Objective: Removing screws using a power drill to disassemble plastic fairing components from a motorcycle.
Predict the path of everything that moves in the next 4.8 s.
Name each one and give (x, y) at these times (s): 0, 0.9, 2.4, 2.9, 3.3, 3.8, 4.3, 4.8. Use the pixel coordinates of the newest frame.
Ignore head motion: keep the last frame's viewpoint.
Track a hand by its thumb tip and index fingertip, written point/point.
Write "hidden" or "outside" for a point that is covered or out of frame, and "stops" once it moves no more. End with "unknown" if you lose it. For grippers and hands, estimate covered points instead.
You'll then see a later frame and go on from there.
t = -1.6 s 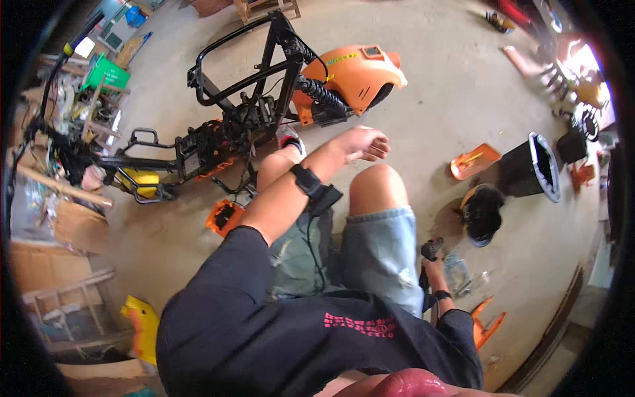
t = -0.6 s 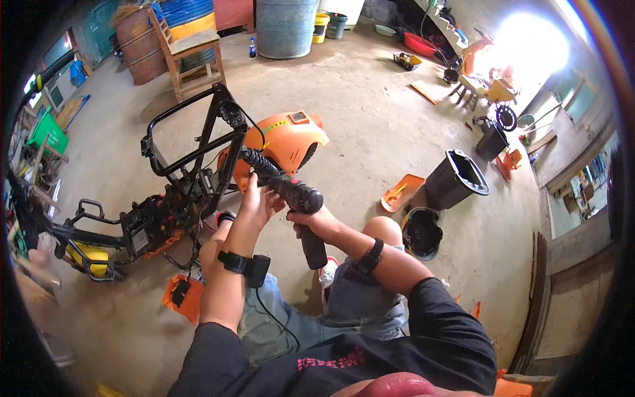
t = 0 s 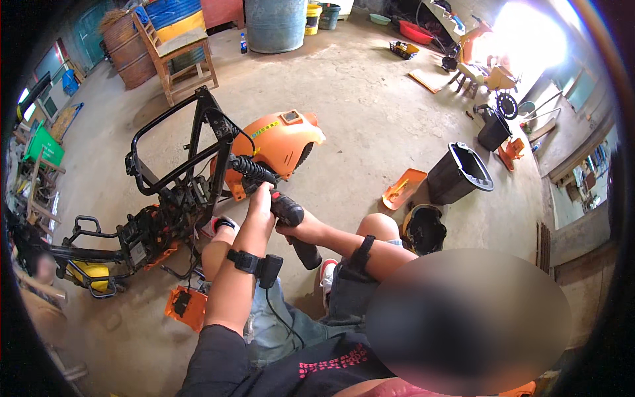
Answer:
black cordless power drill: (286, 210) (288, 212) (288, 213) (282, 217) (268, 233) (256, 235) stops
left hand: (271, 183)/(270, 183) (272, 183)/(273, 186) (273, 185)/(274, 189) (267, 189)/(269, 193) (259, 207)/(264, 212) (253, 215)/(257, 220) (258, 221)/(254, 219) (257, 222)/(249, 218)
right hand: (281, 231)/(274, 205) (281, 231)/(278, 198) (283, 232)/(279, 197) (278, 235)/(275, 201) (274, 244)/(268, 211) (271, 241)/(265, 222) (273, 232)/(266, 219) (271, 233)/(265, 220)

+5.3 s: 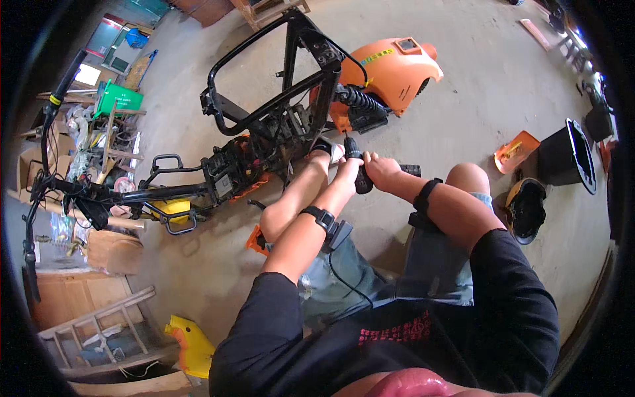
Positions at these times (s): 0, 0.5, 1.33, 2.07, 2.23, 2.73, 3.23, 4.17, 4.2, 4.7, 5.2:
left hand: (362, 162)/(352, 155) (362, 163)/(350, 156) (359, 162)/(351, 158) (358, 161)/(353, 156) (361, 166)/(351, 156) (361, 165)/(350, 154) (364, 164)/(358, 159) (366, 165)/(363, 163) (366, 165)/(363, 163) (351, 143)/(351, 147) (346, 132)/(352, 134)
right hand: (375, 175)/(371, 159) (375, 175)/(370, 160) (374, 177)/(368, 160) (374, 174)/(370, 159) (374, 176)/(368, 158) (366, 184)/(366, 164) (376, 179)/(371, 161) (378, 177)/(374, 161) (378, 177)/(374, 161) (376, 177)/(373, 163) (383, 175)/(376, 160)

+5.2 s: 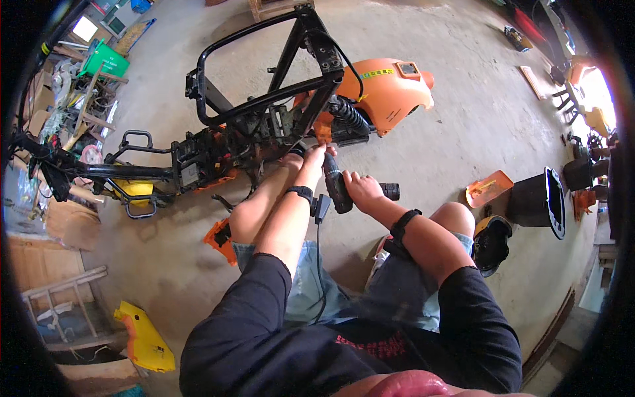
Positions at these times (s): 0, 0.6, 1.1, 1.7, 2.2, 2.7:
black cordless power drill: (338, 187) (371, 220) (375, 241) (383, 270) (384, 290) (393, 285)
left hand: (324, 142)/(329, 145) (329, 150)/(332, 153) (345, 166)/(348, 166) (354, 179)/(359, 177) (374, 200)/(377, 204) (470, 215)/(467, 217)
right hand: (354, 191)/(350, 175) (382, 225)/(381, 217) (391, 247)/(382, 241) (400, 276)/(387, 266) (395, 292)/(398, 284) (402, 288)/(405, 282)

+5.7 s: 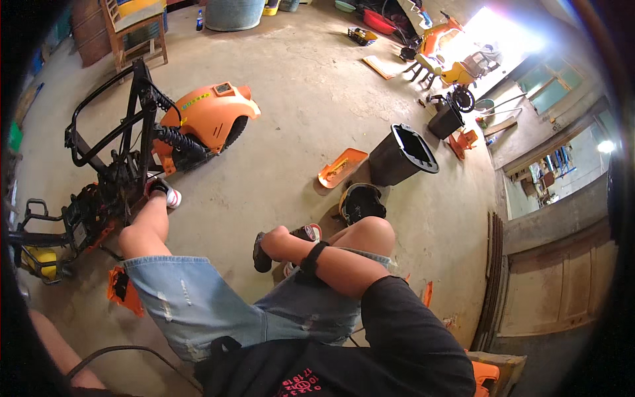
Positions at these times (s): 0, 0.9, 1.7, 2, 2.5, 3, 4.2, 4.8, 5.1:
black cordless power drill: (263, 254) (259, 247) (306, 148) (289, 151) (294, 150) (264, 157) (237, 171) stops
right hand: (280, 257)/(272, 250) (278, 253)/(268, 243) (291, 174)/(288, 157) (279, 171)/(273, 153) (279, 160)/(278, 153) (267, 162)/(260, 161) (232, 174)/(229, 173) stops

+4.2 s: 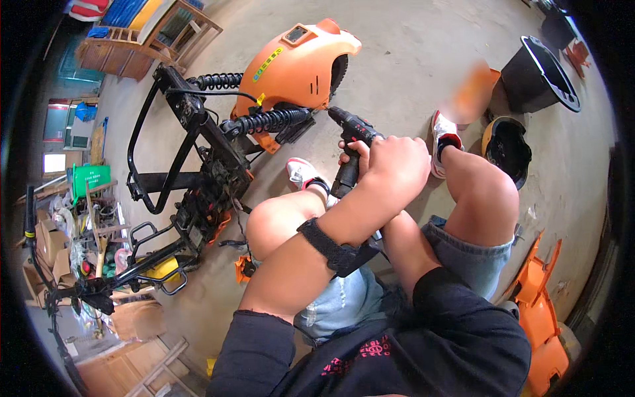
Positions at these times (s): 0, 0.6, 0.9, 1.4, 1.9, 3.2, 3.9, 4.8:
left hand: (425, 159)/(408, 156) (421, 168)/(404, 162) (422, 171)/(408, 164) (426, 175)/(412, 167) (426, 178)/(413, 168) (423, 184)/(406, 175) (421, 186)/(404, 176) (420, 199)/(405, 188)
right hand: (351, 140)/(346, 138) (353, 139)/(348, 137) (351, 138)/(347, 138) (341, 139)/(339, 141) (340, 142)/(340, 140) (347, 138)/(332, 137) (360, 135)/(345, 140) (352, 132)/(347, 141)

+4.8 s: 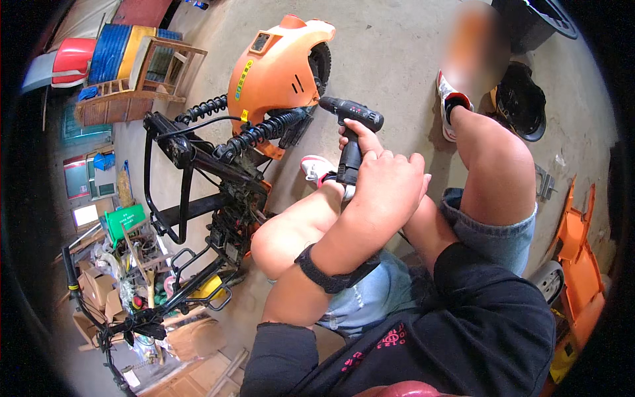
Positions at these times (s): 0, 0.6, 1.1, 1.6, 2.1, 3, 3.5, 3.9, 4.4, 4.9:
black cordless power drill: (354, 118) (354, 121) (355, 121) (355, 120) (355, 119) (353, 116) (339, 126) (340, 126) (340, 124) (355, 115)
left hand: (425, 177)/(406, 168) (423, 176)/(405, 168) (426, 175)/(409, 168) (423, 176)/(407, 167) (424, 175)/(407, 167) (431, 178)/(415, 170) (428, 182)/(412, 176) (427, 185)/(411, 178) (428, 190)/(415, 180) (426, 191)/(412, 179)
right hand: (348, 120)/(345, 130) (351, 128)/(345, 126) (364, 115)/(342, 123) (355, 118)/(341, 126) (362, 116)/(343, 125) (346, 128)/(343, 128) (341, 144)/(342, 111) (349, 142)/(344, 111) (353, 137)/(343, 107) (349, 124)/(348, 126)

